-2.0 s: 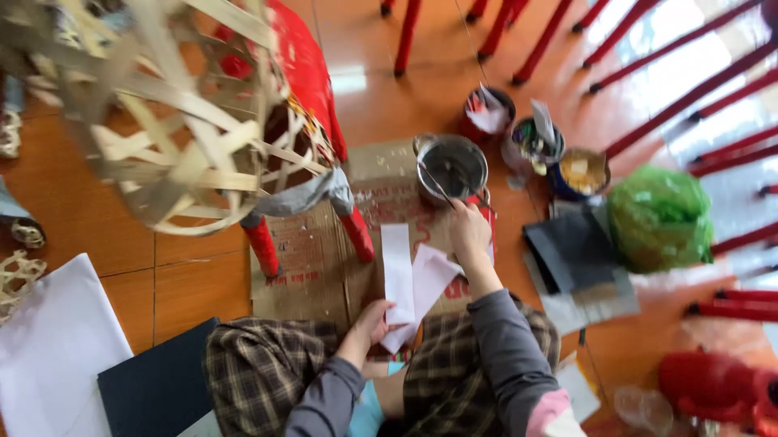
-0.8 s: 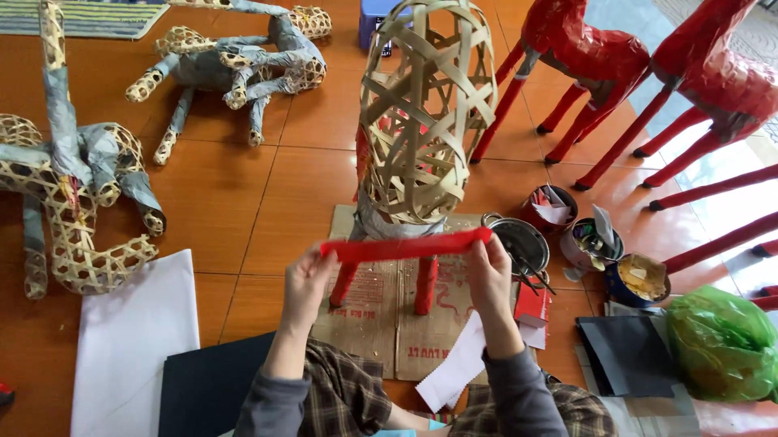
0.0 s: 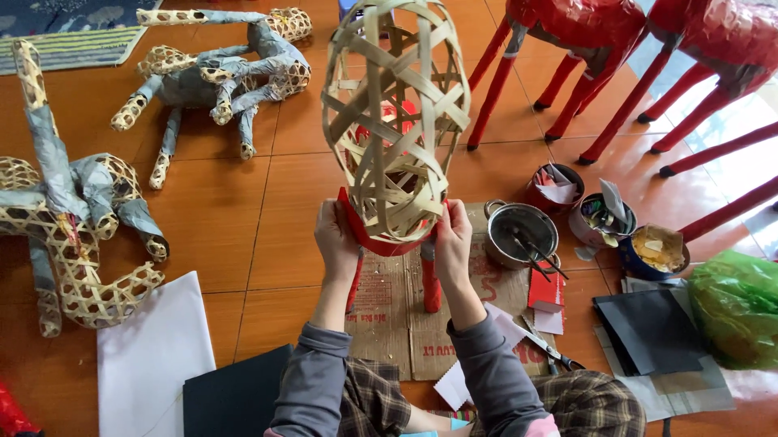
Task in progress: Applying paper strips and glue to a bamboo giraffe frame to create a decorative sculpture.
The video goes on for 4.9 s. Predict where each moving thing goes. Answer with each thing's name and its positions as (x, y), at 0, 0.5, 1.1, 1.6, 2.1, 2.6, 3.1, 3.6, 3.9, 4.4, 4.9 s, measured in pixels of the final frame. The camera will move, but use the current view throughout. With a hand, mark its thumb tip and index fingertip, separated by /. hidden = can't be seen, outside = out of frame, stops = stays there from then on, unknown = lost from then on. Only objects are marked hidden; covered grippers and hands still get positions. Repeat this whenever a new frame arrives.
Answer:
bamboo giraffe frame with red body: (391, 164) (391, 169) (386, 160) (382, 166) (367, 191) stops
thin glue brush: (530, 257) (530, 257) (530, 257) (530, 257) (530, 257) (527, 244) (531, 235) (512, 241) (517, 229) (467, 290) (493, 344)
red paper strip with white back: (389, 248) (390, 250) (387, 241) (390, 243) (403, 237) stops
red paper strip with white back: (455, 384) (455, 384) (455, 384) (455, 384) (455, 384) (493, 338) (490, 337) (485, 300) (479, 279) (474, 281) (489, 286)
left hand: (340, 201)/(351, 218) (344, 199)/(347, 207) (326, 224)/(329, 212) (343, 207)/(344, 186) (301, 200)/(318, 183) (471, 379)/(450, 359) (449, 364)/(453, 358) (449, 337)/(448, 326) (449, 316)/(450, 313) (448, 323)/(449, 327) (429, 346)/(442, 339)
right hand: (441, 205)/(430, 211) (441, 200)/(443, 194) (454, 216)/(451, 200) (435, 220)/(428, 192) (463, 227)/(461, 185) (526, 264)/(525, 266) (544, 262)/(536, 251) (532, 265)/(522, 256) (532, 258)/(527, 249) (490, 310)/(478, 305) (530, 342)/(516, 341)

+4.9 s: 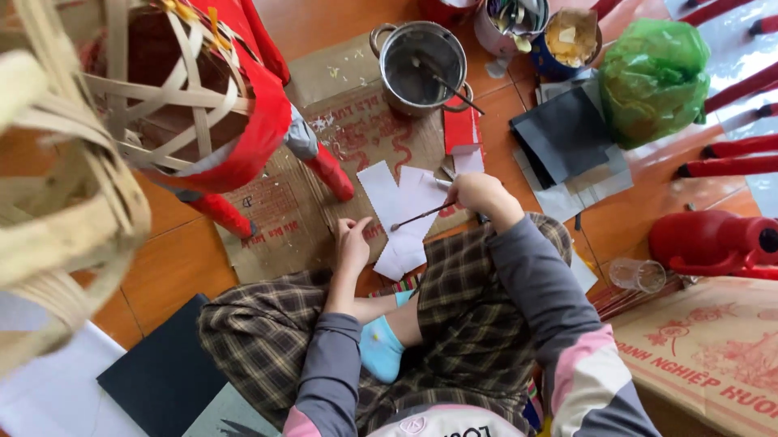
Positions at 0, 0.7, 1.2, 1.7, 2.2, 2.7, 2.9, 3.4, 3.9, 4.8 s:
thin glue brush: (422, 215) (407, 161) (409, 80) (413, 189) (428, 208) (399, 146) (370, 147) (397, 120) (400, 96) (431, 102)
red paper strip with white back: (387, 209) (387, 209) (387, 209) (387, 209) (387, 209) (387, 209) (387, 209) (387, 209) (383, 183) (332, 244)
left hand: (358, 235)/(369, 222) (403, 246)/(393, 223) (386, 211)/(379, 190) (369, 226)/(375, 200) (384, 239)/(387, 222) (406, 252)/(391, 228) (404, 253)/(389, 227) (387, 238)/(390, 226) (376, 222)/(377, 216) (266, 243)/(260, 238)
right hand: (460, 199)/(445, 203) (430, 171)/(431, 166) (435, 119)/(430, 102) (451, 174)/(438, 177) (461, 189)/(450, 191) (430, 155)/(425, 157) (403, 159)/(396, 160) (422, 141)/(412, 126) (426, 138)/(413, 106) (390, 177)/(395, 171)

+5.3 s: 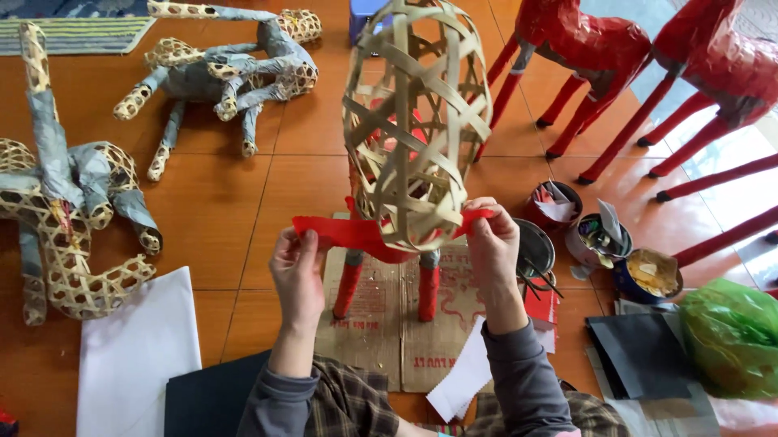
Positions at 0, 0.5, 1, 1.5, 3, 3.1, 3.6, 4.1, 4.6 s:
bamboo giraffe frame with red body: (407, 170) (412, 172) (410, 177) (408, 184) (396, 182) (402, 184) stops
thin glue brush: (528, 279) (528, 279) (528, 279) (528, 279) (528, 279) (528, 279) (523, 262) (511, 269) (506, 269)
red paper strip with white back: (377, 233) (378, 237) (374, 240) (376, 243) (418, 226) (411, 226) stops
red paper strip with white back: (462, 374) (462, 374) (462, 374) (462, 374) (462, 374) (462, 374) (469, 364) (469, 373) (458, 349)
left hand: (313, 228)/(315, 230) (342, 181)/(354, 195) (349, 172)/(358, 182) (356, 181)/(365, 171) (311, 195)/(322, 170) (314, 195)/(322, 169) (473, 392)/(452, 366) (452, 386)/(455, 370) (450, 361)/(448, 349)
right hand: (473, 211)/(476, 221) (444, 191)/(448, 181) (433, 191)/(435, 180) (437, 204)/(437, 191) (456, 223)/(454, 190) (464, 254)/(464, 222) (535, 282)/(528, 261) (527, 288)/(525, 284) (524, 303)/(522, 298)

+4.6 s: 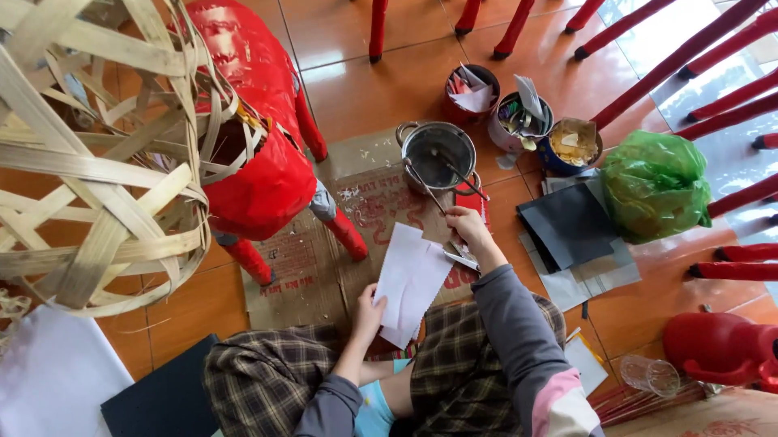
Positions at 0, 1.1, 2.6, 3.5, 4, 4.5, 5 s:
thin glue brush: (425, 186) (419, 247) (398, 221) (403, 178) (428, 175) (452, 186) (452, 186)
red paper strip with white back: (399, 276) (390, 253) (390, 253) (390, 253) (391, 246) (396, 291) (229, 267)
left hand: (386, 298)/(383, 286) (365, 295)/(368, 288) (396, 324)/(389, 299) (390, 310)/(394, 295) (383, 291)/(386, 287) (367, 307)/(367, 305) (119, 336)/(144, 324)
right hand: (447, 218)/(446, 213) (452, 252)/(446, 246) (419, 234)/(415, 232) (427, 209)/(413, 195) (441, 193)/(436, 185) (410, 302)/(379, 259) (339, 259)/(325, 231)

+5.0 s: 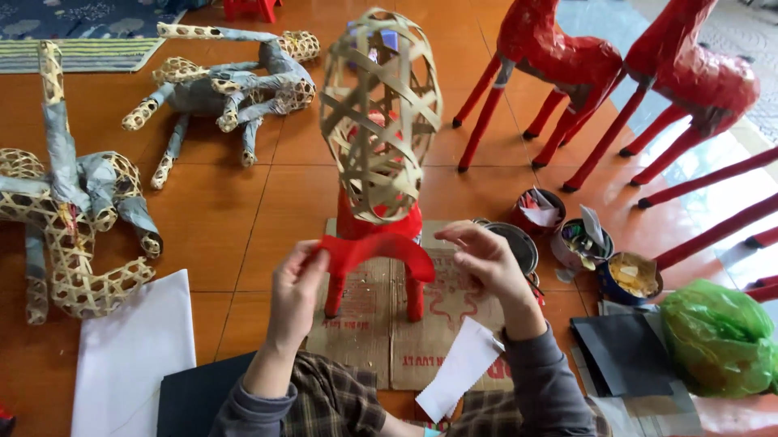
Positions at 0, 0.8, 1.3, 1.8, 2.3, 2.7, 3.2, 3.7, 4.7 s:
red paper strip with white back: (374, 246) (357, 204) (356, 214) (353, 214) (348, 207) (352, 212) (352, 213) (367, 216) (398, 195)
left hand: (325, 251)/(338, 251) (303, 173)/(309, 180) (340, 158)/(345, 162) (341, 158)/(348, 147) (319, 163)/(320, 154) (332, 158)/(350, 156) (337, 141)/(348, 165) (332, 162)/(338, 136) (348, 298)/(349, 295)
right hand: (450, 257)/(445, 238) (452, 162)/(442, 169) (403, 150)/(402, 141) (419, 143)/(406, 148) (399, 188)/(431, 159) (420, 184)/(422, 162) (437, 150)/(411, 142) (410, 180)/(414, 150) (495, 254)/(494, 243)

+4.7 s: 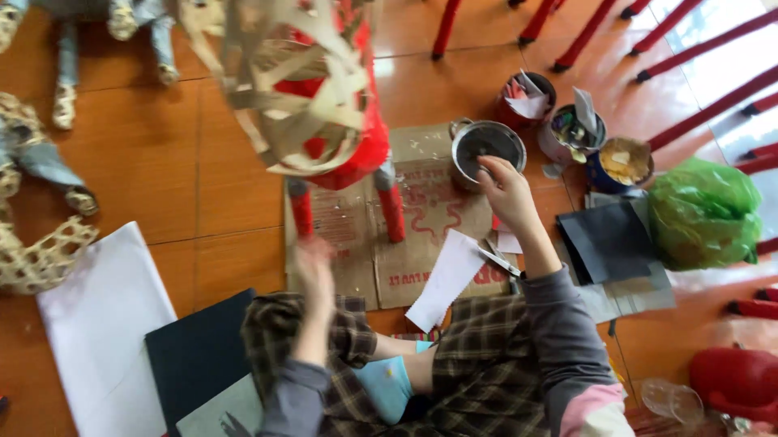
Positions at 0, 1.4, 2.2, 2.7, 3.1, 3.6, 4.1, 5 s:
thin glue brush: hidden (481, 159) (455, 268) (462, 275) (447, 217) (458, 216) (498, 173) hidden
red paper strip with white back: (445, 279) (428, 244) (427, 244) (427, 244) (427, 244) (427, 244) (428, 234) (337, 168)
left hand: (315, 248)/(316, 244) (415, 269)/(415, 263) (397, 277)/(401, 272) (410, 300)/(419, 287) (434, 313)/(426, 289) (434, 314)/(426, 289) (432, 278)/(432, 272) (251, 176)/(243, 176)
right hand: (480, 174)/(479, 160) (503, 189)/(495, 179) (491, 259)/(483, 254) (500, 268)/(490, 265) (473, 231)/(470, 229) (480, 227)/(475, 228) (520, 195)/(509, 193) (460, 157)/(457, 152)

